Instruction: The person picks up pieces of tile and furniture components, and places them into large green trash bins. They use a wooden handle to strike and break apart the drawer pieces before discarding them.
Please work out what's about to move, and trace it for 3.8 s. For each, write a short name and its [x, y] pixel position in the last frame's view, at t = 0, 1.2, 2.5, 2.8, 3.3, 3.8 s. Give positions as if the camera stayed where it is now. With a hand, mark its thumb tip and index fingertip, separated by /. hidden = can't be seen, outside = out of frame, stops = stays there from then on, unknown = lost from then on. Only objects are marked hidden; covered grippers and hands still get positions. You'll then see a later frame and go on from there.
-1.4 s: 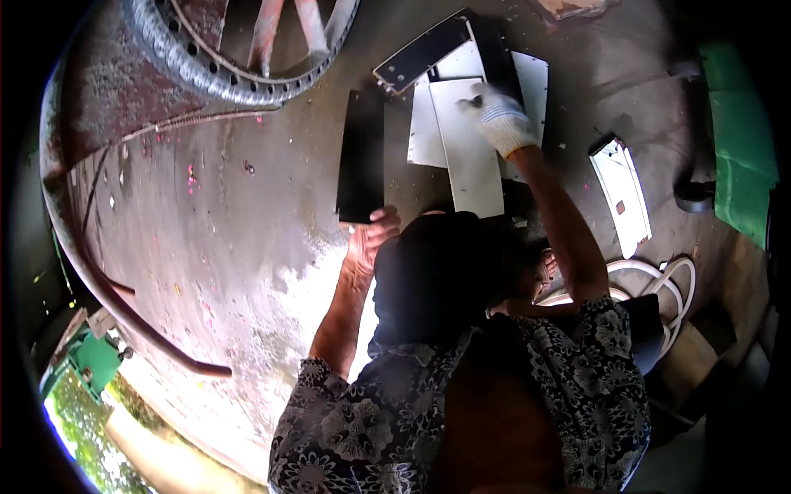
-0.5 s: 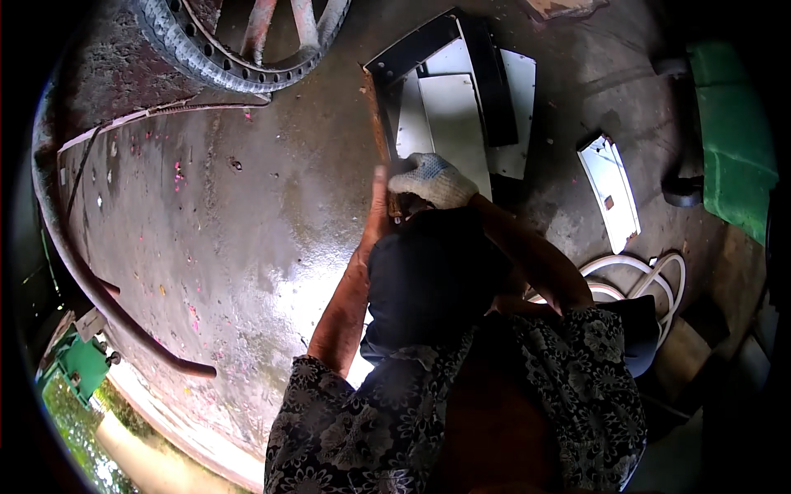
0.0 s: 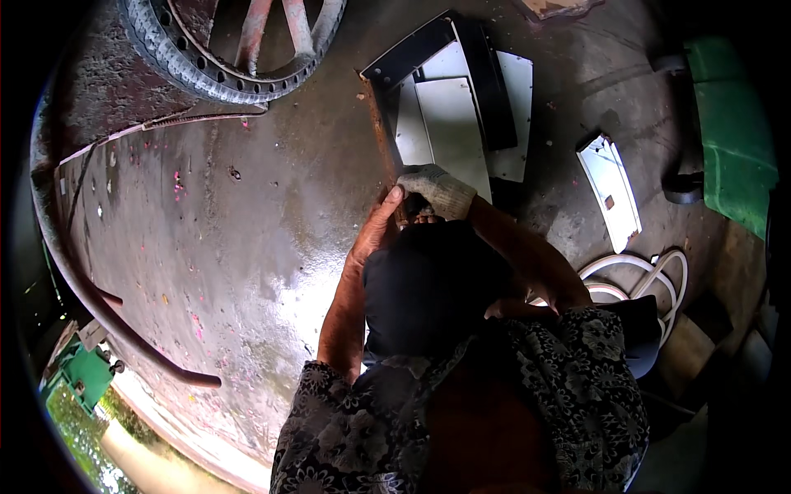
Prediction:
black drawer board: [386, 138] [402, 137] [373, 139] [397, 116] [476, 104] [482, 110]
left hand: [400, 189]/[410, 181] [372, 171]/[400, 178] [378, 184]/[380, 190] [402, 149]/[400, 164] [438, 149]/[450, 164] [453, 94]/[425, 59]
right hand: [405, 208]/[398, 194] [395, 172]/[389, 171] [460, 152]/[461, 166] [477, 136]/[494, 131] [516, 37]/[459, 41] [479, 75]/[454, 71]

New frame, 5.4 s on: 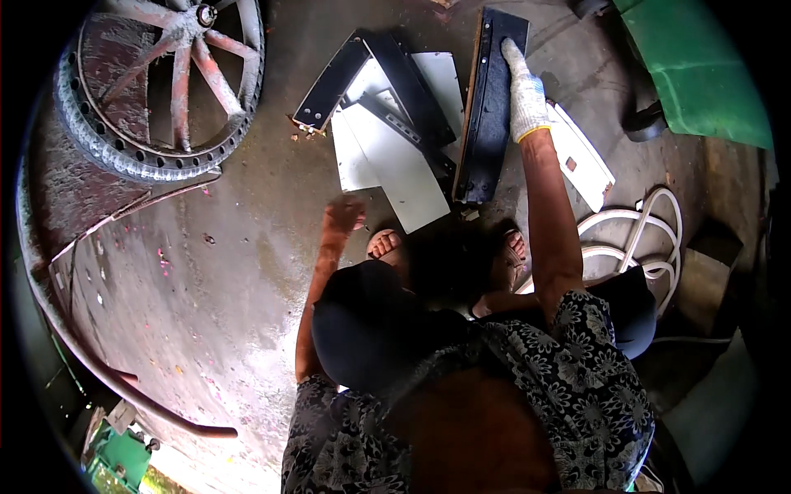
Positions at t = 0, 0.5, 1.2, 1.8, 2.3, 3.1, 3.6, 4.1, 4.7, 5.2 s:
black drawer board: [489, 106] [463, 141] [483, 174] stops
white drawer board with black rail: [398, 167] [398, 167] [386, 165] [404, 182] [371, 165] [357, 91] [362, 85] [323, 108] [371, 144] [363, 143]
left hand: [358, 200]/[360, 204] [391, 199]/[380, 202] [387, 189]/[381, 197] [447, 218]/[440, 216] [303, 152]/[269, 138] [362, 117]/[347, 104] [368, 107]/[350, 103] [293, 87]/[290, 96] [296, 138]/[300, 132] [285, 146]/[291, 135]
right hand: [508, 46]/[494, 63] [456, 94]/[477, 111] [394, 136]/[413, 132] [398, 161]/[401, 166] [401, 144]/[391, 141] [386, 18]/[380, 11] [392, 48]/[389, 41] [396, 68]/[392, 58] [455, 117]/[433, 100] [435, 118]/[426, 114]

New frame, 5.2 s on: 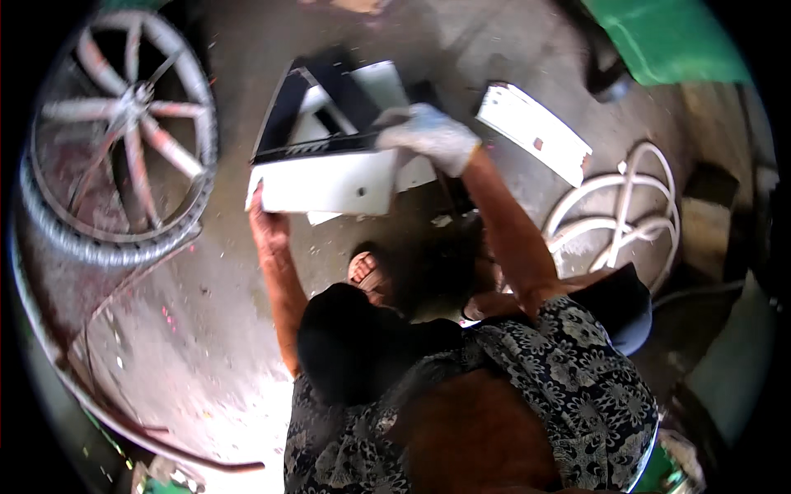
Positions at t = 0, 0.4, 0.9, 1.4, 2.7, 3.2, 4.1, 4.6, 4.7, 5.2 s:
white drawer board with black rail: [325, 178] [327, 190] [325, 204] [313, 208] [260, 218] [251, 223] [267, 211] [266, 192] [259, 198] [270, 177]
black board with white edge: [345, 94] [345, 94] [345, 94] [345, 94] [345, 94] [360, 109] [373, 112] [352, 116] [309, 132] [247, 136]
left hand: [259, 190]/[263, 178] [262, 188]/[266, 180] [269, 199]/[274, 194] [244, 207]/[271, 189] [240, 234]/[245, 224] [208, 240]/[214, 231] [233, 233]/[236, 226] [205, 190]/[237, 198] [201, 194]/[235, 203] [218, 152]/[226, 145]
right hand: [383, 141]/[378, 136] [391, 161]/[384, 156] [375, 176]/[371, 168] [365, 206]/[355, 207] [302, 258]/[295, 229] [383, 141]/[410, 121] [383, 139]/[399, 121] [365, 156]/[381, 126] [341, 179]/[353, 135] [327, 206]/[305, 127]

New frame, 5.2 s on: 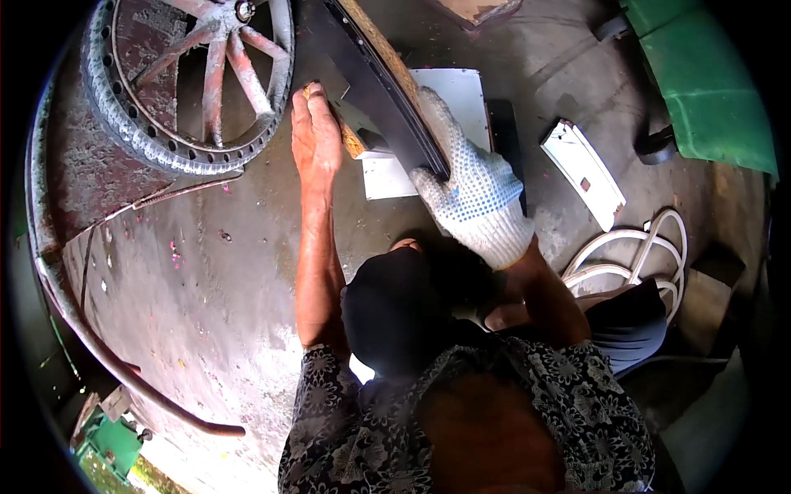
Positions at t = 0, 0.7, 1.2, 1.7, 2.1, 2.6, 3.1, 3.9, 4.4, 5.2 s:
white drawer board with black rail: [355, 133] [371, 117] [367, 112] [365, 117] [364, 105] [343, 143] [324, 184] [377, 141] [381, 149] [379, 133]
black board with white edge: [377, 80] [511, 91] [482, 81] [436, 77] [398, 101] [437, 121] [457, 135] [444, 156] [438, 156] [412, 101]
left hand: [314, 89]/[315, 87] [326, 79]/[333, 80] [322, 77]/[323, 77] [319, 77]/[318, 78] [329, 79]/[333, 79] [290, 99]/[306, 105] [276, 193]/[278, 186] [374, 210]/[365, 201] [384, 168]/[375, 170] [390, 155]/[377, 162]
right hand: [424, 176]/[435, 96] [487, 167]/[563, 96] [486, 175]/[538, 100] [467, 178]/[495, 111] [434, 205]/[441, 159] [448, 195]/[472, 140] [457, 191]/[475, 172] [446, 205]/[463, 191] [439, 205]/[456, 195] [443, 140]/[437, 104]

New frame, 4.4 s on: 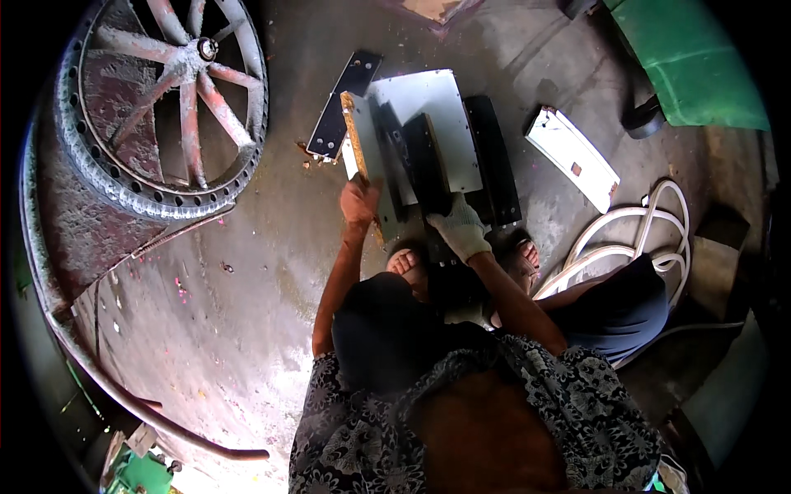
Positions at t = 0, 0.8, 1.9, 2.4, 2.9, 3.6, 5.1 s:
white drawer board with black rail: [371, 163] [365, 149] [358, 175] [377, 143] [362, 157] [371, 166] [361, 180]
black board with white edge: [426, 164] [391, 114] [420, 77] [410, 38] outside [646, 6] [471, 120]
left hand: [376, 182]/[368, 184] [379, 170]/[367, 178] [362, 180]/[352, 186] [375, 156]/[365, 155] [359, 168]/[349, 166] [366, 175]/[355, 175] [453, 196]/[421, 145]
right hand: [433, 213]/[450, 200] [428, 148]/[418, 113] [408, 78]/[441, 74] [408, 81]/[442, 69] [490, 5]/[548, 5] [525, 16]/[573, 23] [471, 118]/[469, 107]

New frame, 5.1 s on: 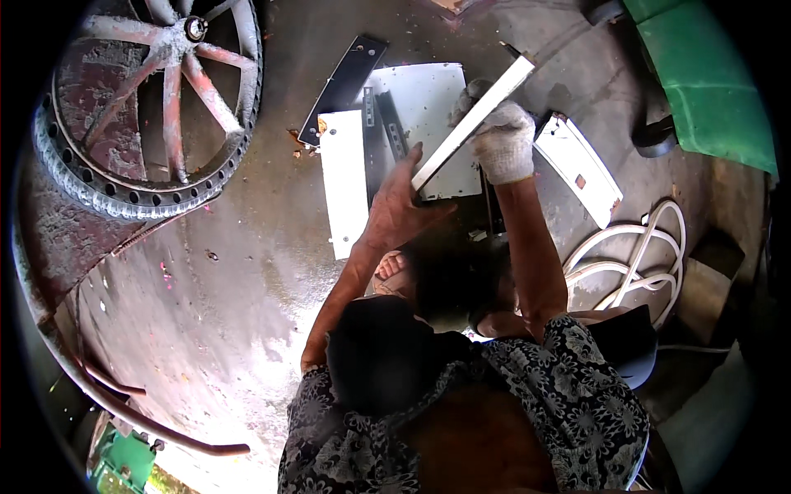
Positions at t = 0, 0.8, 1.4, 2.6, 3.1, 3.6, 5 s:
white drawer board with black rail: [349, 182] [346, 186] [363, 180] [383, 149] [416, 158] [407, 172] [378, 172]
black board with white edge: [471, 121] [466, 150] [465, 105] [643, 26] [704, 61] [546, 73] [516, 112]
left hand: [447, 203]/[416, 146] [352, 196]/[320, 185] [363, 194]/[351, 195] [378, 168]/[362, 164] [391, 176]/[379, 170] [386, 185]/[373, 183] [374, 174]/[374, 162]
right hand: [472, 118]/[470, 106] [491, 98]/[470, 102] [439, 105]/[463, 84] [515, 40]/[562, 31] [657, 65]/[699, 67] [539, 49]/[585, 48] [498, 108]/[521, 90]

